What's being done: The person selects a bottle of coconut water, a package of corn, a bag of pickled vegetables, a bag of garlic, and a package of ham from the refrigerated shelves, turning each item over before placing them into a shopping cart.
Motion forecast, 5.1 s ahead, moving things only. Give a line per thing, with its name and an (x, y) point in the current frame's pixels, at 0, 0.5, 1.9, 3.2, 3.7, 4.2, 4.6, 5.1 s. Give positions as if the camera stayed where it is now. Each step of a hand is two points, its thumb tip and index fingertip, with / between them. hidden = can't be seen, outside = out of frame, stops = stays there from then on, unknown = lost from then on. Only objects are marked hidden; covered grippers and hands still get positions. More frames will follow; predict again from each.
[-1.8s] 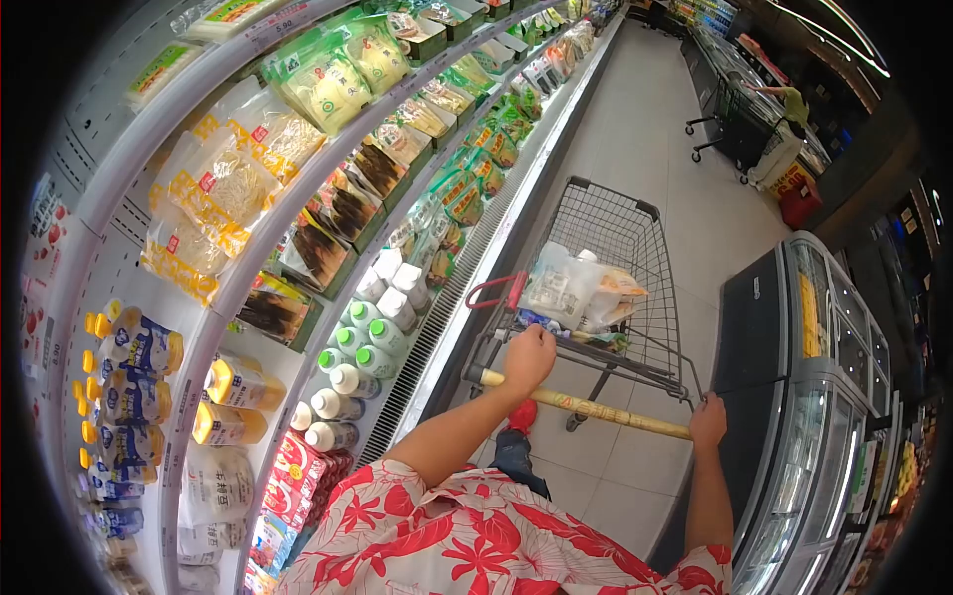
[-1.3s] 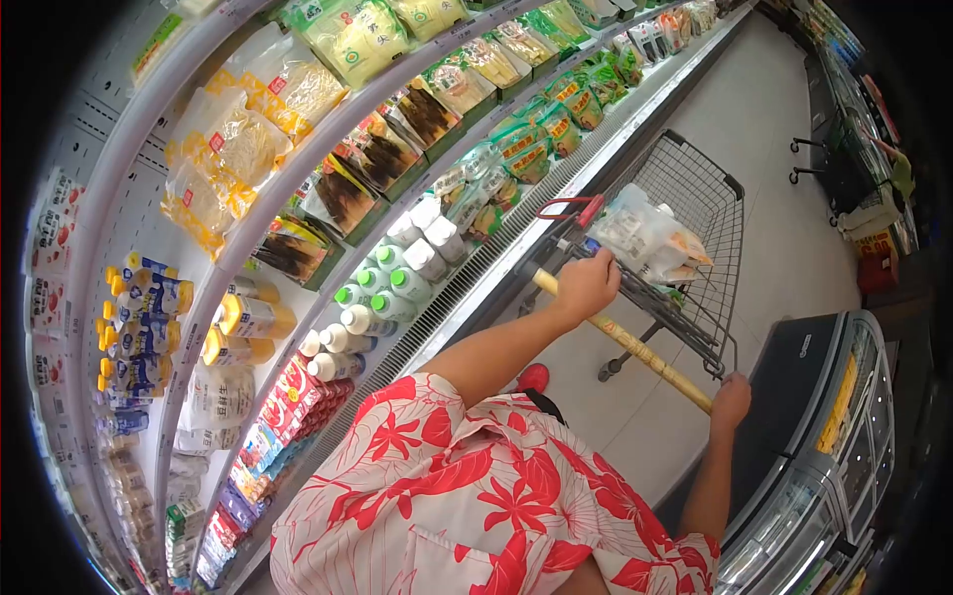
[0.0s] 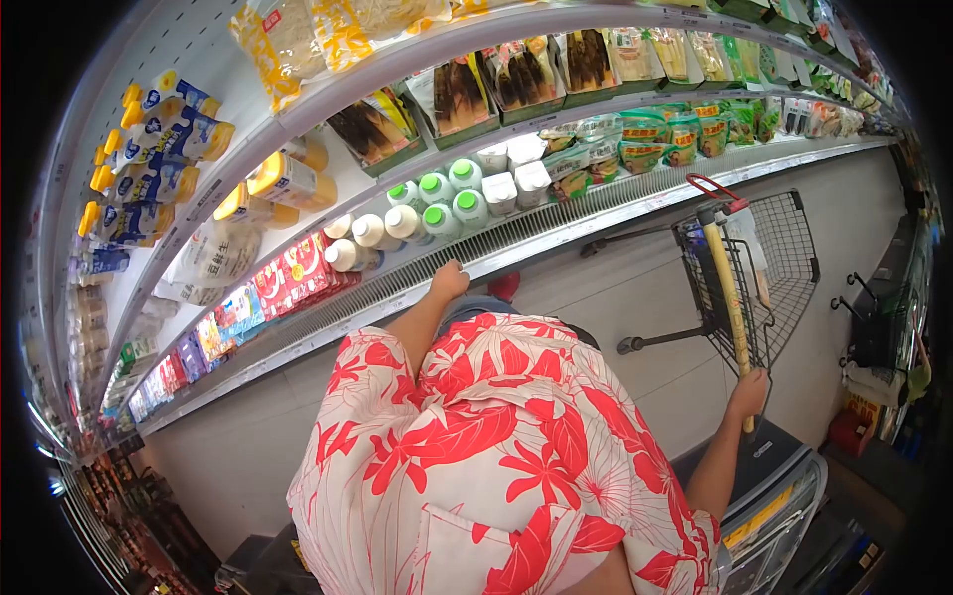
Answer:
white coconut water bottle with green cap: (471, 208) (471, 208) (472, 200) (483, 212) (484, 207) (485, 215) (521, 227) (762, 279)
left hand: (463, 274)/(459, 268) (468, 256)/(465, 256) (492, 206)/(451, 199) (498, 223)/(467, 203) (497, 214)/(471, 199) (489, 215)/(467, 205) (502, 220)/(490, 202) (745, 197)/(752, 200)
right hand: (758, 369)/(755, 371) (753, 374)/(751, 376) (743, 385)/(736, 388) (742, 386)/(736, 389) (743, 386)/(736, 390) (742, 388)/(736, 390) (742, 380)/(739, 383) (761, 342)/(733, 288)

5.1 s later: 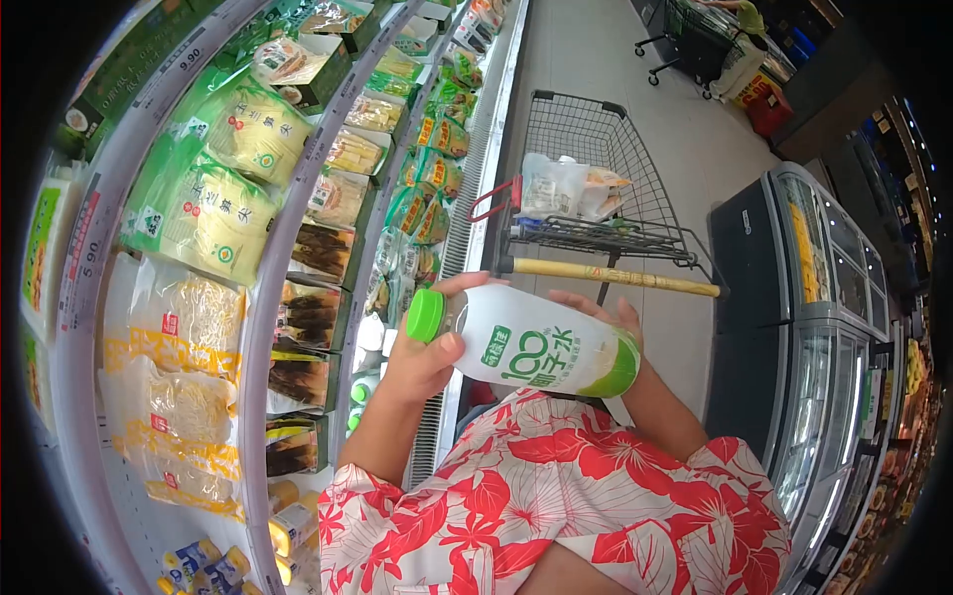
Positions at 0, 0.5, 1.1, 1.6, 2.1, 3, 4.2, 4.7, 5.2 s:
wire shopping cart with yellow handle: (593, 193) (593, 193) (593, 193) (593, 193) (593, 193) (593, 193) (593, 193) (596, 181) (588, 170)
white coconut water bottle with green cap: (533, 342) (686, 207) (706, 151) (694, 120) (711, 118) (686, 139) (626, 94) (623, 90) (600, 102)
left hand: (451, 335)/(476, 272) (657, 173)/(637, 153) (655, 86)/(684, 104) (689, 86)/(645, 69) (658, 96)/(706, 101) (682, 124)/(654, 106) (628, 169)/(589, 133) (601, 198)/(593, 188) (599, 185)/(594, 181)
right hand: (615, 297)/(554, 296) (698, 240)/(653, 226) (686, 244)/(684, 192) (680, 225)/(675, 156) (724, 187)/(649, 180) (688, 215)/(643, 182) (626, 183)/(636, 134) (619, 103)/(633, 89) (591, 121)/(605, 106)

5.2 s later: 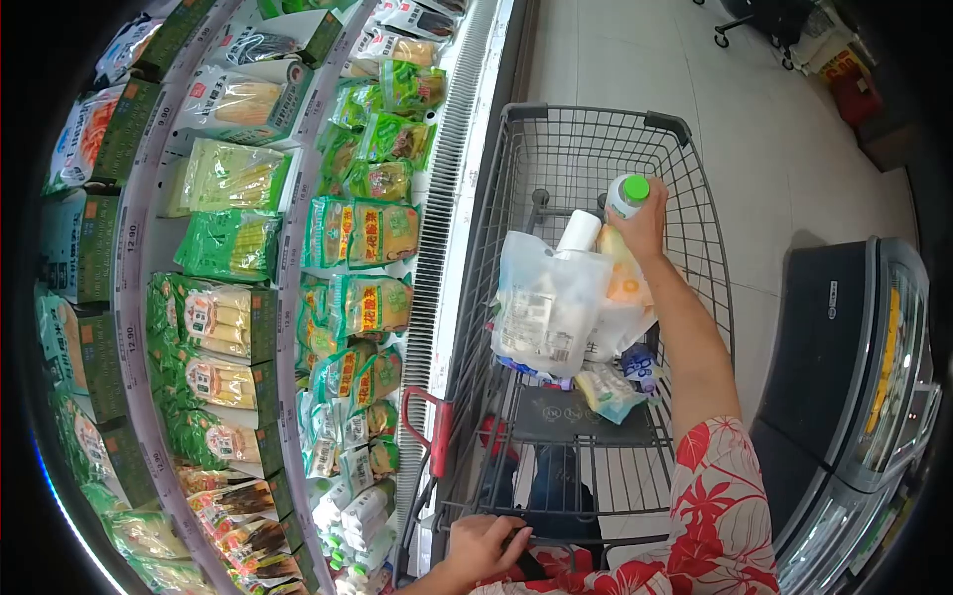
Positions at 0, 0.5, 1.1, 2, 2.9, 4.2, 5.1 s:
wire shopping cart with yellow handle: (588, 335) (597, 271) (609, 216) (590, 33) outside outside outside
white coconut water bottle with green cap: (627, 201) (619, 178) (629, 0) stops
left hand: (526, 530)/(518, 526) (561, 480)/(546, 481) (580, 415)/(562, 416) (603, 125)/(597, 139) (311, 46)/(314, 50) (451, 189)/(455, 201) (460, 86)/(465, 90)
right hand: (613, 211)/(645, 181) (619, 207)/(632, 182) (688, 347)/(682, 308) (672, 208)/(665, 183) (582, 1)/(598, 11) outside outside

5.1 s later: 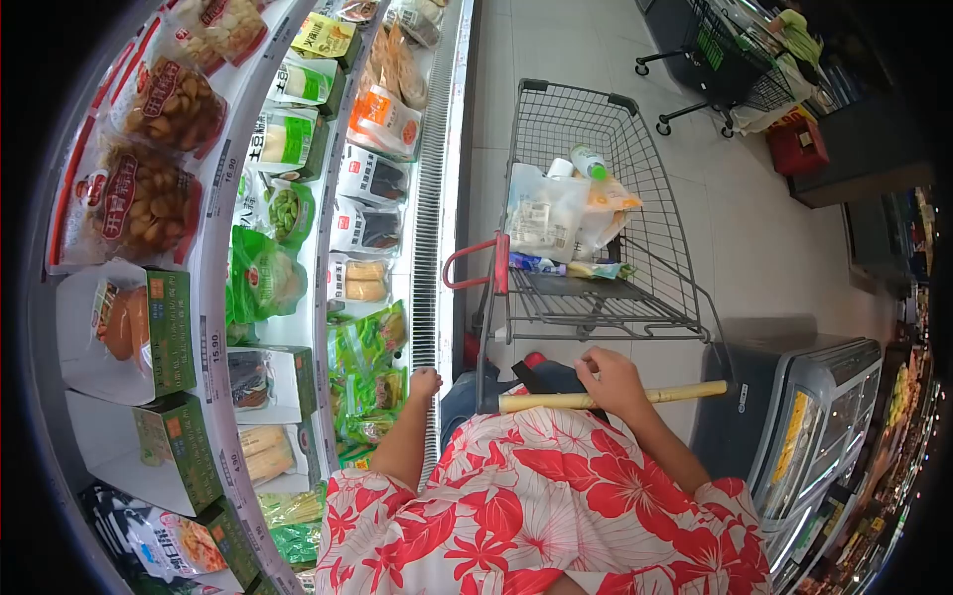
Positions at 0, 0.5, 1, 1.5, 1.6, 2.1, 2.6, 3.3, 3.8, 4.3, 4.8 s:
wire shopping cart with yellow handle: (593, 238) (594, 230) (596, 230) (597, 216) (597, 210) (591, 207) (601, 202) (615, 205) (612, 198) (612, 215) (583, 249)
white package of corn: (596, 231) (596, 231) (596, 231) (596, 231) (596, 231) (590, 225) (589, 225) (592, 229) (590, 229) (613, 241) (672, 262)
left hand: (433, 368)/(437, 369) (436, 371)/(442, 371) (579, 288)/(575, 273) (569, 296)/(564, 295) (568, 296)/(567, 296) (572, 286)/(564, 290) (571, 286)/(565, 290) (572, 285)/(569, 288) (570, 286)/(565, 288) (568, 286)/(561, 290) (565, 254)/(555, 236)
right hand: (579, 365)/(589, 366) (570, 365)/(578, 363) (626, 209)/(620, 214) (595, 241)/(594, 248) (593, 241)/(593, 248) (592, 238)/(594, 249) (592, 237)/(591, 246) (603, 230)/(604, 244) (599, 233)/(599, 237) (639, 223)/(635, 230) (728, 260)/(696, 250)

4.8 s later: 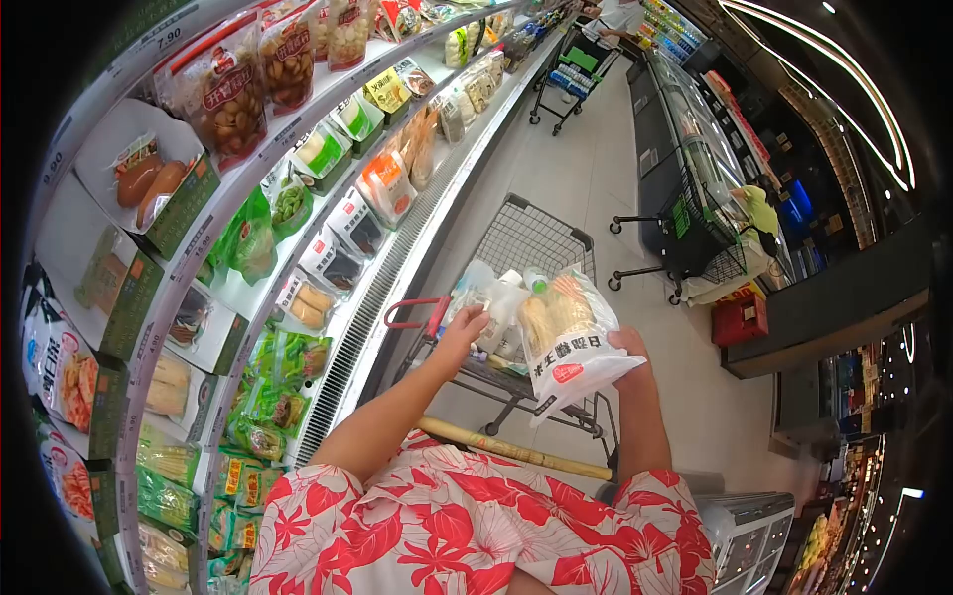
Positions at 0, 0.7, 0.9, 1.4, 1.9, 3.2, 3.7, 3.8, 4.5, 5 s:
white package of corn: (569, 339) (358, 366) (319, 367) (351, 387) (361, 396) (278, 390) (186, 413) (172, 417) (226, 426) (256, 413)
left hand: (485, 316)/(483, 307) (308, 408)/(332, 370) (298, 416)/(312, 373) (296, 425)/(329, 382) (333, 435)/(348, 388) (256, 379)/(290, 367) (173, 414)/(174, 403) (157, 420)/(152, 407) (218, 443)/(223, 416) (256, 404)/(290, 414)
right hand: (613, 336)/(590, 330) (474, 340)/(419, 324) (414, 414)/(385, 350) (392, 349)/(378, 331) (400, 346)/(376, 341) (326, 422)/(313, 371) (205, 417)/(198, 394) (187, 417)/(175, 390) (251, 436)/(244, 415) (306, 450)/(276, 411)

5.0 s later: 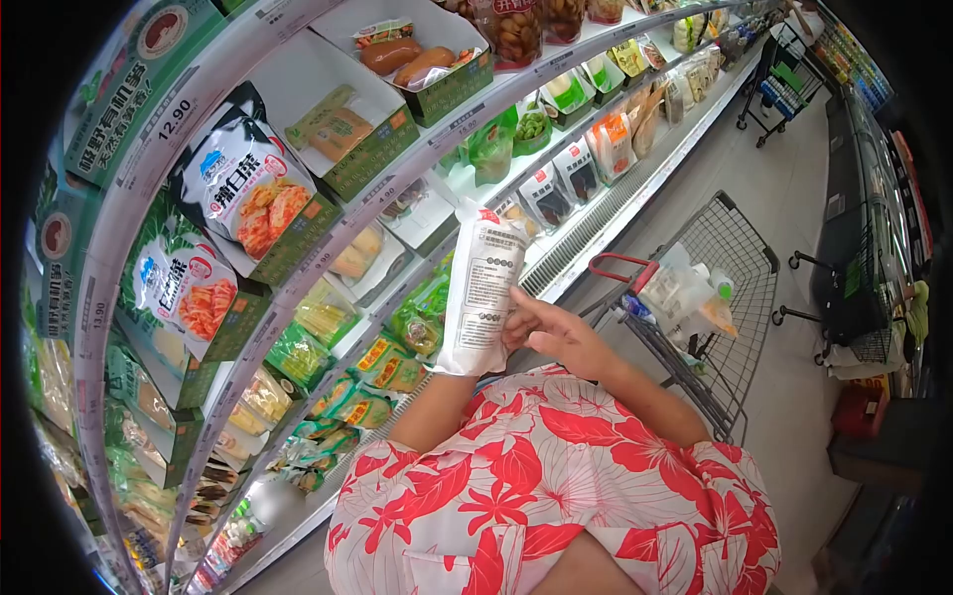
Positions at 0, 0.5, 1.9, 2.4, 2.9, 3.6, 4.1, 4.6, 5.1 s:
wire shopping cart with yellow handle: (695, 312) (695, 312) (695, 312) (726, 314) (751, 316) (757, 238) (766, 222) (774, 207) (777, 175)
white package of corn: (482, 290) (487, 312) (363, 255) stops
left hand: (482, 283)/(513, 304) (475, 311)/(512, 328) (572, 299)/(572, 277) unknown
right hand: (532, 337)/(513, 294) (538, 338)/(510, 320) unknown

